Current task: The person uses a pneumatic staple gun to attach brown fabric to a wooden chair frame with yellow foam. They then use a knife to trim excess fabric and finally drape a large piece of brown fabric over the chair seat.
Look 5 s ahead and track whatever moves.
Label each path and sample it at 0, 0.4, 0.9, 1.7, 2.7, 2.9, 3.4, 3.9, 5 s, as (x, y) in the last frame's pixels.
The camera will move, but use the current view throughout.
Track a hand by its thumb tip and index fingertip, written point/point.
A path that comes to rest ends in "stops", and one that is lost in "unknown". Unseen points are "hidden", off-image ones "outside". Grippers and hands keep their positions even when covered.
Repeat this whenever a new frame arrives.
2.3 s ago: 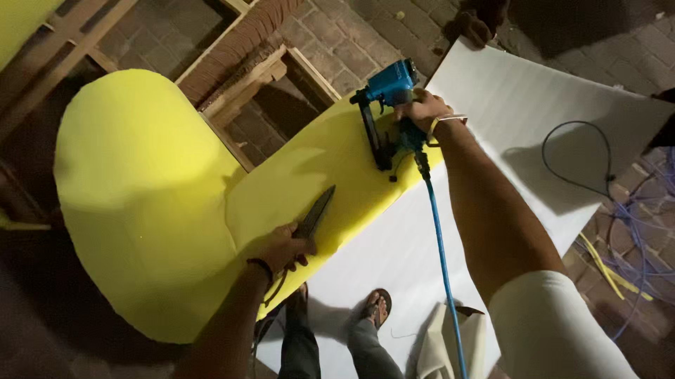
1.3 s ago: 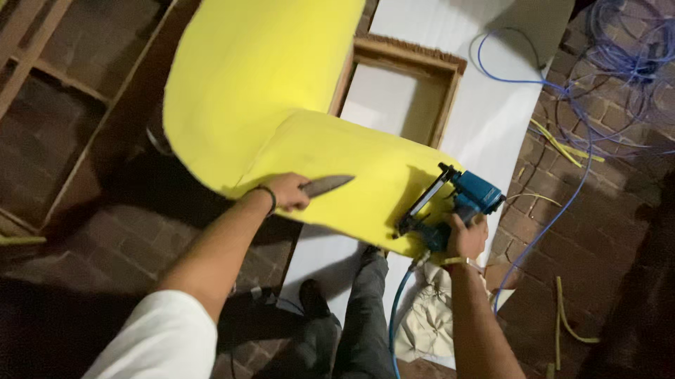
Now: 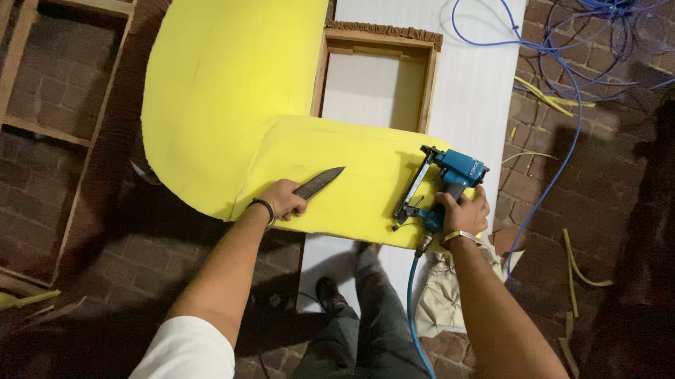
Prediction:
blue pneumatic staple gun: (445, 189) (442, 185) (441, 172) (263, 264) (106, 111) (128, 37) (210, 18) (212, 47) (203, 41)
large metal scissors: (308, 188) (307, 189) (229, 118) (166, 93) (144, 109) stops
left hand: (303, 210)/(302, 205) (304, 207)/(301, 203) (241, 140)/(234, 133) (190, 123)/(186, 93) (155, 164)/(142, 135) (140, 96)/(133, 55) (207, 48)/(213, 25) (212, 73)/(220, 52) (142, 272)/(158, 263)
right hand: (437, 196)/(451, 196) (437, 195)/(473, 188) (433, 184)/(456, 178) (253, 284)/(280, 273) (110, 158)/(144, 130) (122, 135)/(147, 126) (168, 219)/(184, 218) (152, 260)/(171, 258) (197, 355)/(203, 345)

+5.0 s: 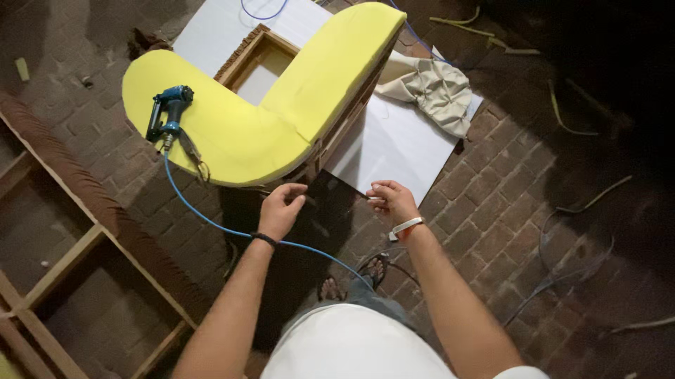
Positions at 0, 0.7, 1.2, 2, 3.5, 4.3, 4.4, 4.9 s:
brown tufted fabric with cream backing: (432, 89) (432, 89) (432, 89) (432, 89) (432, 89) (432, 89) (432, 89) (421, 79)
left hand: (302, 197)/(302, 187) (327, 243)/(329, 238) (329, 241)/(331, 236) (397, 213)/(392, 207) (405, 116)/(403, 114) (376, 37)/(355, 29) (375, 28)/(354, 19) (368, 33)/(352, 20)
right hand: (377, 185)/(373, 186) (410, 275)/(405, 266) (422, 256)/(416, 251) (477, 167)/(468, 165) (506, 93)/(500, 97) (454, 80)/(453, 85) (445, 77)/(445, 80) (402, 75)/(410, 63)

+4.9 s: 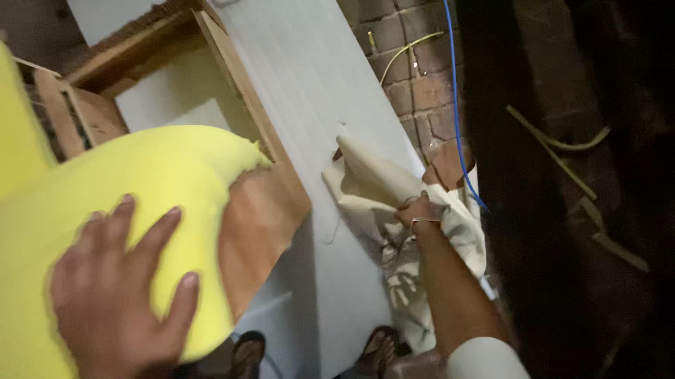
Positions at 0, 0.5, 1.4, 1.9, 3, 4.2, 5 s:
brown tufted fabric with cream backing: (417, 232) (409, 239) outside (176, 92) (163, 139) (106, 227) outside
left hand: (193, 273)/(174, 213) (195, 258)/(180, 205) outside (27, 237)/(25, 211) outside outside outside
right hand: (389, 209)/(421, 187) (413, 242)/(410, 240) unknown

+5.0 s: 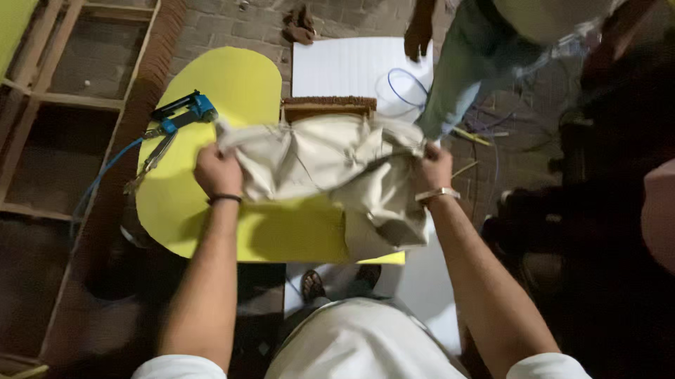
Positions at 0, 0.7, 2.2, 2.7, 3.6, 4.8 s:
brown tufted fabric with cream backing: (332, 168) (294, 211) (311, 98) (326, 172) (292, 197) (297, 141)
left hand: (231, 147)/(224, 150) (213, 255)/(196, 241) (112, 5)/outside (166, 208)/(172, 211) (201, 207)/(204, 206) (148, 107)/(162, 106)
right hand: (414, 152)/(412, 146) (381, 244)/(395, 235) (516, 84)/(514, 79) (496, 216)/(498, 211) (385, 249)/(397, 241) (445, 147)/(457, 134)

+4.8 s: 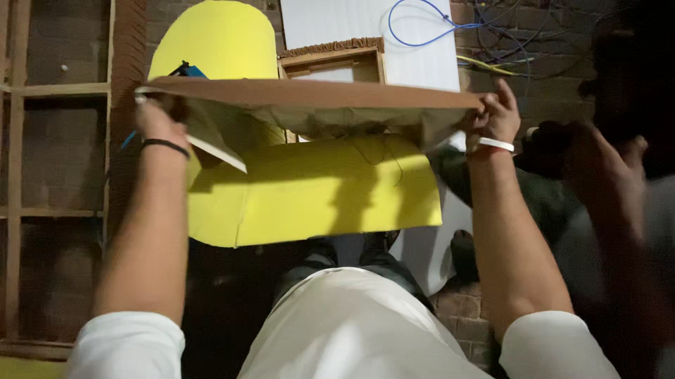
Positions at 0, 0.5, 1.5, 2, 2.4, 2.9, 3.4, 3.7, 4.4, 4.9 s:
brown tufted fabric with cream backing: (316, 108) (315, 178) (318, 130) (315, 169) (324, 120) (321, 175) (317, 175) (323, 164) (310, 177) (323, 180)
left hand: (142, 93)/(157, 89) (182, 239)/(178, 227) (184, 154)/(180, 142) (224, 199)/(222, 204) (180, 120)/(172, 118) (248, 231)/(248, 237) (208, 196)/(207, 197) (194, 144)/(195, 136) (198, 231)/(193, 228) (202, 235)/(174, 249)
right hand: (488, 90)/(501, 72) (427, 227)/(429, 218) (513, 115)/(514, 105) (453, 204)/(449, 199) (493, 112)/(494, 99) (470, 195)/(468, 189) (455, 203)/(471, 189) (470, 186)/(472, 176) (474, 196)/(476, 189) (475, 207)/(476, 201)

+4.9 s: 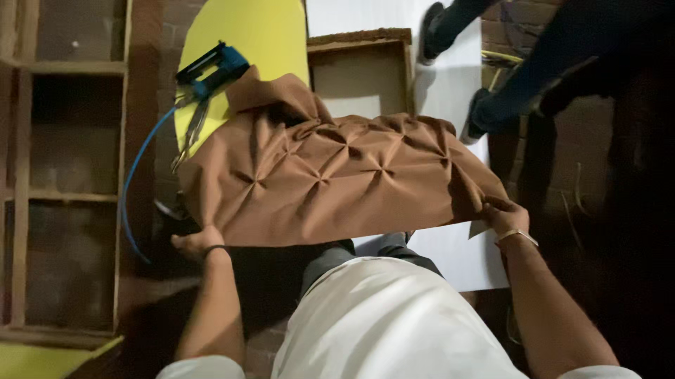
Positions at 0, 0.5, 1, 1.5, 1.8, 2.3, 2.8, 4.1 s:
brown tufted fabric with cream backing: (332, 174) (331, 176) (325, 182) (337, 180) (345, 185) (350, 185) (348, 187) (328, 164)
left hand: (206, 226)/(177, 240) (278, 193)/(269, 178) (334, 170)/(321, 155) (346, 139)/(332, 122) (340, 146)/(331, 146) (333, 131)/(331, 138) (328, 139)/(322, 137) (425, 199)/(414, 168)
right hand: (484, 205)/(485, 199) (475, 226)/(469, 220) (453, 142)/(454, 140) (398, 130)/(401, 135) (407, 147)/(410, 152) (432, 133)/(437, 134) (438, 152)/(445, 151) (437, 198)/(447, 161)

